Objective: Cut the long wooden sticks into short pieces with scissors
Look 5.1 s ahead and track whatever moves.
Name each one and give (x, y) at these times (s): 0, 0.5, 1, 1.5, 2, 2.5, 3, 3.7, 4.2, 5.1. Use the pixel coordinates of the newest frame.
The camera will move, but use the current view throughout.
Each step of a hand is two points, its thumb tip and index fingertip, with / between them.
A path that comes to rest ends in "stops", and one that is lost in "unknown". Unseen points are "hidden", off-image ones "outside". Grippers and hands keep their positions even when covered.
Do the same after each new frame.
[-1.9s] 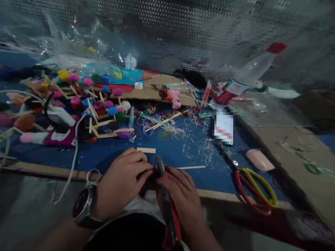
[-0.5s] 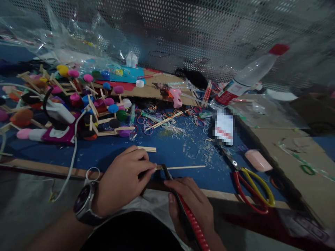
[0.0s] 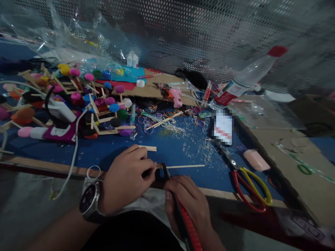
left hand: (154, 166)/(153, 173) (159, 166)/(155, 171) stops
right hand: (169, 187)/(163, 192) (169, 189)/(162, 192) (169, 189)/(163, 195) (170, 189)/(163, 195) (169, 189)/(163, 193) (167, 188)/(162, 195) (169, 194)/(162, 199) (170, 187)/(163, 192) (170, 189)/(163, 193) (172, 188)/(166, 195)

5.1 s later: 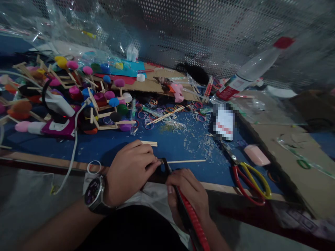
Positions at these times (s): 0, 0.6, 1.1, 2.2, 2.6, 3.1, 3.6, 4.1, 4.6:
red and black utility knife: (186, 208) (180, 211) (183, 207) (181, 212) (180, 208) (179, 212) (180, 211) (182, 208) (182, 206)

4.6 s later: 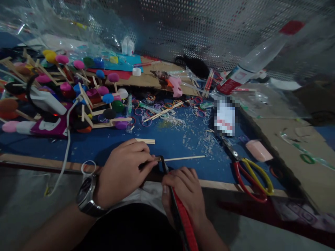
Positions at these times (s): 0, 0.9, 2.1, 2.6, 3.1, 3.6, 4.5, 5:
red and black utility knife: (180, 206) (180, 206) (179, 214) (205, 244) (234, 216) (248, 183) (197, 158) (189, 159)
long wooden stick: (177, 159) (177, 159) (177, 161) (178, 160) (179, 158) (175, 130) (171, 126) (172, 125)
left hand: (157, 161)/(156, 163) (157, 162)/(154, 164) (156, 162)/(153, 167) (158, 161)/(152, 167) (156, 159)/(154, 162) (142, 144)/(141, 146) (142, 148)/(144, 144) (143, 148)/(143, 146)
right hand: (167, 182)/(161, 187) (168, 181)/(163, 188) (167, 184)/(162, 191) (186, 211)/(181, 218) (197, 178)/(203, 168) (212, 156)/(216, 141) (204, 152)/(200, 133) (198, 154)/(195, 137)

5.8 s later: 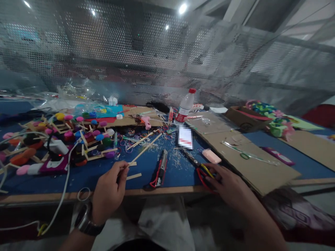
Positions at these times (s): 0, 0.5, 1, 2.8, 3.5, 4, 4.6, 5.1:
long wooden stick: (145, 149) (144, 146) (143, 93) (172, 131) (141, 110) (150, 116) (150, 118) (149, 120)
scissors with red and yellow handles: (200, 168) (204, 163) (182, 132) (159, 150) (161, 148) (158, 146) stops
left hand: (128, 168)/(129, 167) (119, 170)/(120, 168) (136, 118)/(134, 125) (145, 144)/(146, 142) (134, 130)/(136, 136) (138, 135)/(139, 138) (138, 136)/(142, 139) (138, 137)/(143, 139)
right hand: (209, 175)/(203, 167) (205, 169)/(198, 157) (202, 121)/(162, 133) (165, 143)/(148, 138) (156, 152)/(152, 135) (155, 148)/(147, 136) (156, 149)/(148, 140) (155, 150)/(147, 140)

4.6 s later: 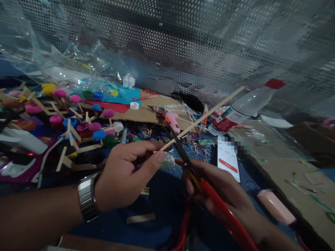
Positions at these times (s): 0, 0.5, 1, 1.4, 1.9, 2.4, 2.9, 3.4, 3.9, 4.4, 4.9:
long wooden stick: (199, 121) (198, 125) (197, 126) (196, 127) (200, 132) (199, 137) (226, 135) (240, 149) (234, 142) (235, 139) (247, 155)
scissors with red and yellow handles: (197, 178) (195, 181) (195, 181) (194, 181) (194, 184) (194, 184) (189, 184) (189, 187) (191, 188) (192, 183) (188, 185)
left hand: (164, 153)/(169, 157) (166, 155)/(170, 158) (165, 155)/(168, 161) (167, 157)/(169, 162) (168, 159)/(172, 163) (170, 161)/(171, 154) (171, 159)/(173, 152) (175, 169)/(177, 156) (173, 168)/(177, 160) (177, 171)/(179, 149) (175, 173)/(179, 160)
right hand: (206, 200)/(180, 160) (206, 203)/(180, 164) (202, 202)/(178, 164) (200, 198)/(179, 163) (182, 197)/(171, 171) (183, 194)/(170, 168) (187, 195)/(171, 171) (187, 192)/(172, 172) (193, 197)/(172, 178) (188, 190)/(173, 175) (183, 192)/(174, 173)

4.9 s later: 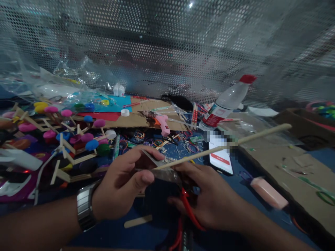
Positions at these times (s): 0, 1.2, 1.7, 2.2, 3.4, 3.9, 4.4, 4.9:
long wooden stick: (214, 150) (228, 138) (216, 136) (221, 137) (222, 136) (212, 134) (220, 139) (209, 131)
scissors with red and yellow handles: (180, 184) (186, 181) (187, 182) (187, 181) (187, 182) (189, 181) stops
left hand: (155, 173)/(164, 161) (155, 164)/(153, 181) (154, 164)/(149, 185) (155, 164)/(150, 184) (153, 165)/(149, 187) (156, 166)/(153, 181) (152, 165)/(150, 185) (156, 166)/(152, 182)
right hand: (176, 191)/(166, 173) (187, 184)/(174, 173) (185, 187)/(179, 183) (185, 184)/(179, 182) (186, 186)/(179, 181) (185, 185)/(183, 182) (187, 186)/(187, 186) (186, 186)/(185, 185)

